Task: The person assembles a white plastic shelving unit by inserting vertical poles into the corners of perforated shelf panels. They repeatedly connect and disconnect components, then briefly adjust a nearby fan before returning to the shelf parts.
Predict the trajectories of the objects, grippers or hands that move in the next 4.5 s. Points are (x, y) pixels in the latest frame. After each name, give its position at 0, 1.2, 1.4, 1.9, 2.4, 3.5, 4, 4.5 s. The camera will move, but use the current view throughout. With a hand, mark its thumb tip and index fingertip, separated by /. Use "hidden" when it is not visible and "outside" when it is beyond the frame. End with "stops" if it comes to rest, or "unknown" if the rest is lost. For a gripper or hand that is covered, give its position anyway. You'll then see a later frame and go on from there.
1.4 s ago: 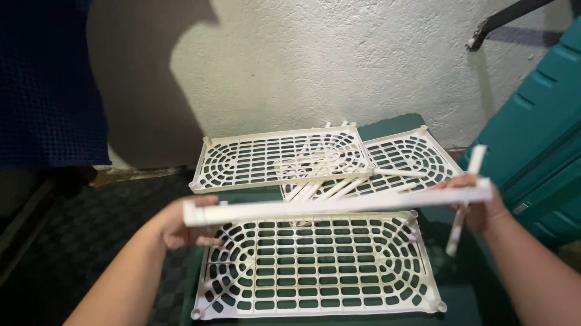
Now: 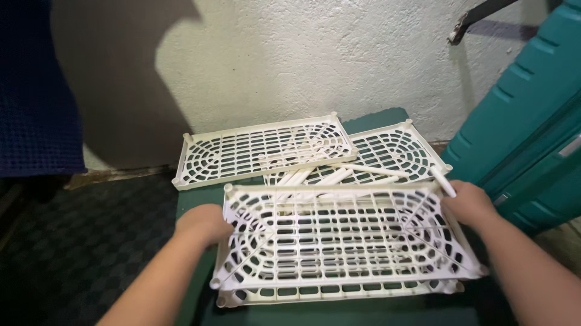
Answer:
white perforated shelf panel: (345, 235) (376, 263) (376, 263) (376, 263) (376, 263) hidden hidden hidden
white perforated shelf panel: (265, 151) (265, 151) (275, 162) (324, 146) (374, 225) (362, 263) stops
white perforated shelf panel: (361, 165) (361, 165) (361, 165) (361, 165) (361, 165) (361, 165) (358, 155) (359, 147)
white plastic pole: (456, 201) (465, 203) (470, 202) (467, 201) (496, 200) (474, 202) (482, 215) (474, 196)
left hand: (225, 232)/(218, 233) (238, 193)/(236, 196) (234, 183)/(241, 185) (281, 167)/(288, 172) (231, 201)/(242, 207) (269, 199)/(264, 204) (266, 206)/(260, 207) (260, 175)/(257, 183)
right hand: (444, 201)/(443, 190) (449, 193)/(455, 182) (453, 194)/(452, 183) (449, 166)/(442, 174) (472, 191)/(470, 186) (456, 191)/(455, 183) (463, 198)/(461, 190) (454, 180)/(449, 178)

